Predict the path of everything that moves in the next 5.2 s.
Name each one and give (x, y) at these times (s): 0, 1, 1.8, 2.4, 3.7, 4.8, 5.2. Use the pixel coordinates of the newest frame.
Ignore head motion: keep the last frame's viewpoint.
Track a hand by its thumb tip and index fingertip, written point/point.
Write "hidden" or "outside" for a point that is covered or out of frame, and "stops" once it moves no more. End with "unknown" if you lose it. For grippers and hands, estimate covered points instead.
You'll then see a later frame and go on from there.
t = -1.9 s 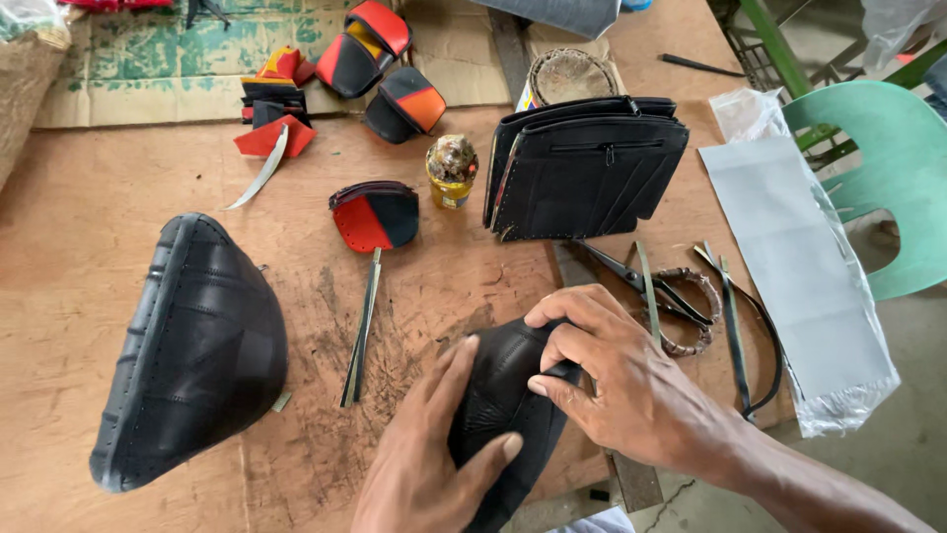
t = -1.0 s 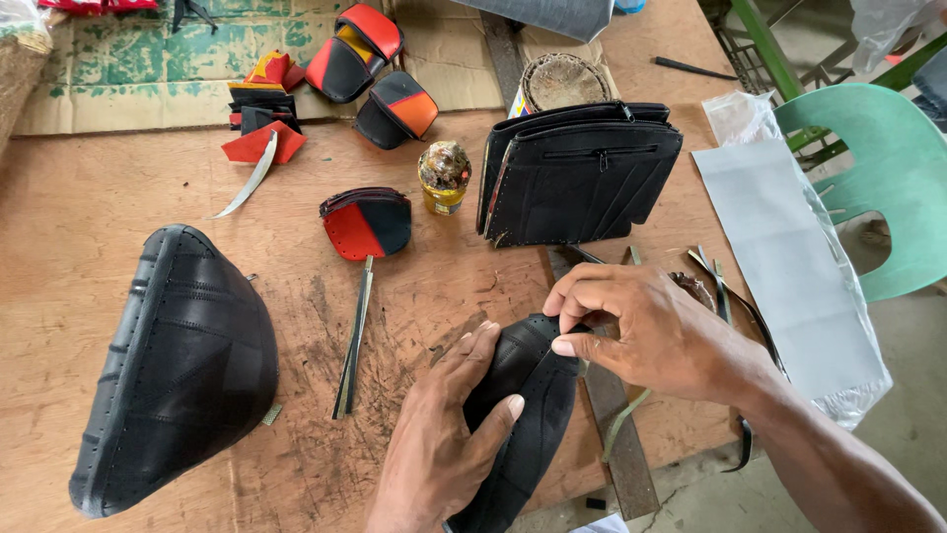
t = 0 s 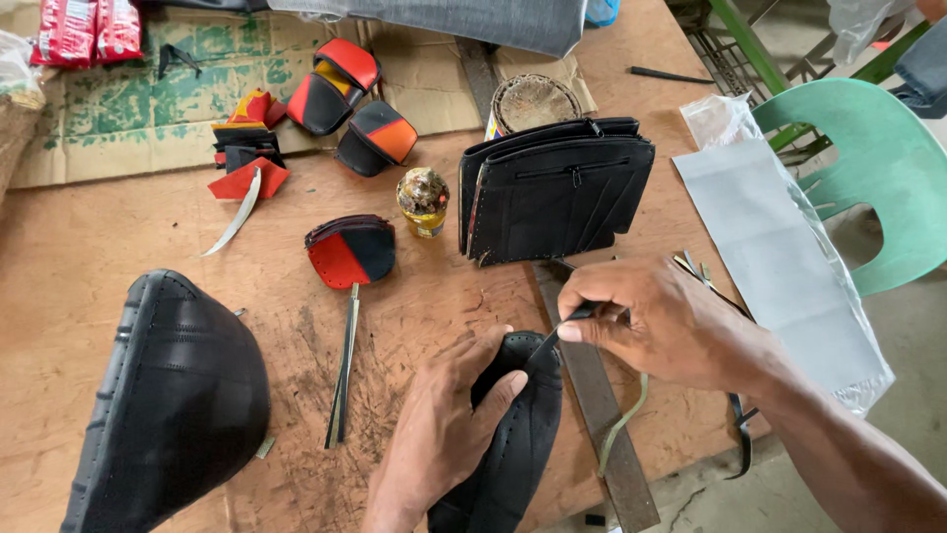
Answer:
black leather pouch: (511, 437) (512, 436) (490, 410) (494, 405) (528, 400) (511, 452) (495, 459)
left hand: (520, 374)/(500, 325) (525, 386)/(499, 335) (536, 505)/(508, 443) (530, 481)/(515, 424) (540, 473)/(512, 404) (493, 521)/(464, 414) (475, 532)/(451, 430)
right hand: (559, 339)/(569, 321) (539, 323)/(536, 328) (553, 497)/(557, 486) (565, 481)/(572, 462) (565, 423)/(564, 412) (561, 459)/(570, 441) (539, 457)/(548, 446)

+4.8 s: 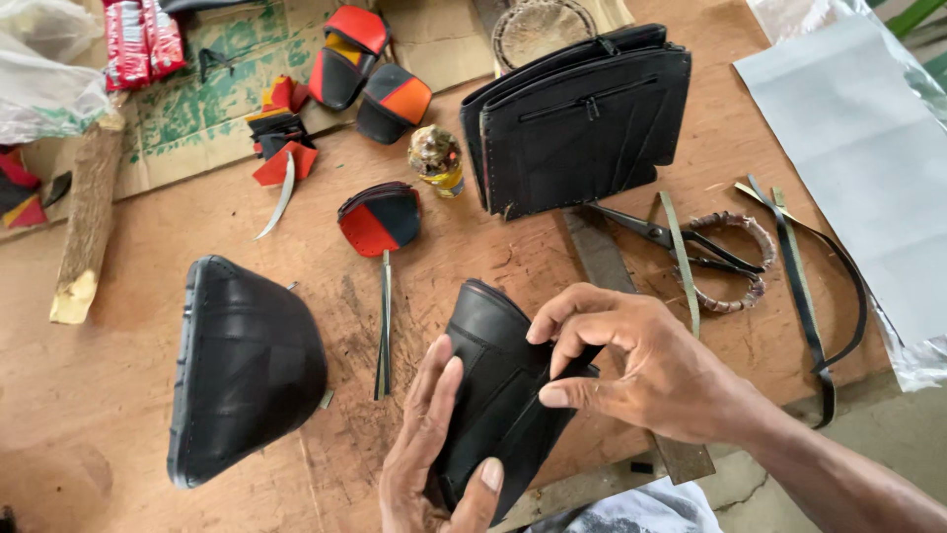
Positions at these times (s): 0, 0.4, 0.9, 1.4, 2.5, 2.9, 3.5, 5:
black leather pouch: (500, 397) (490, 403) (480, 414) (478, 421) (461, 458) (474, 424) (543, 320) (518, 276)
large scissors with wrapped handles: (690, 249) (690, 249) (690, 249) (690, 249) (690, 249) (690, 249) (690, 249) (707, 278)
left hand: (486, 458)/(458, 363) (474, 468)/(448, 377) (470, 472)/(425, 377) (476, 448)/(416, 353) (458, 472)/(398, 385) (480, 433)/(389, 332) (561, 386)/(536, 316) (515, 356)/(499, 312)
right hand: (545, 403)/(562, 385) (529, 401)/(546, 390) (516, 417)/(536, 402) (521, 389)/(534, 379) (487, 502)/(492, 472) (483, 408)/(493, 327) (564, 339)/(622, 226) (714, 323)/(734, 304)

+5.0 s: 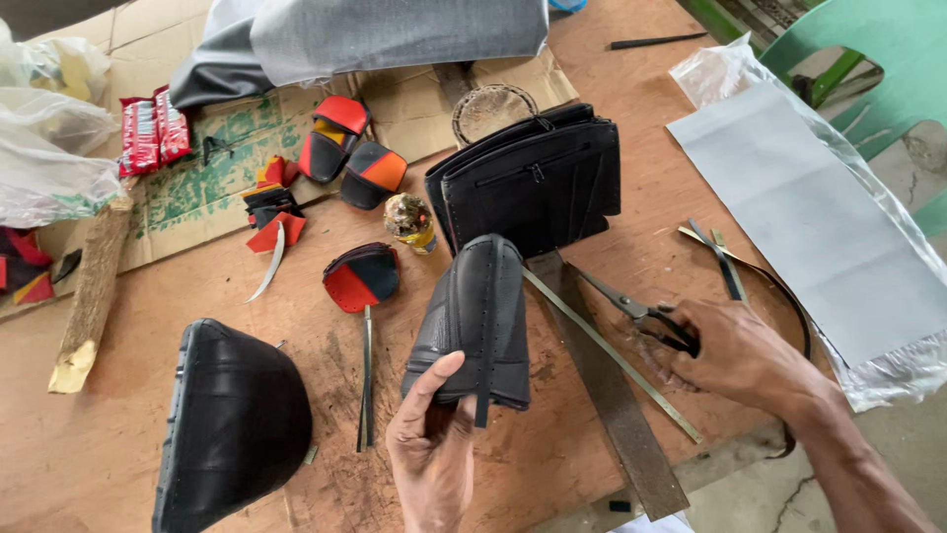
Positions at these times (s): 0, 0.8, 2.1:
black leather pouch: (473, 329) (455, 348) (438, 357)
large scissors with wrapped handles: (654, 321) (609, 470) (613, 455)
left hand: (474, 404)/(458, 363) (453, 418)/(438, 380) (439, 440)/(426, 380)
right hand: (665, 363)/(683, 344) (632, 508)/(608, 442) (618, 497)/(624, 447)

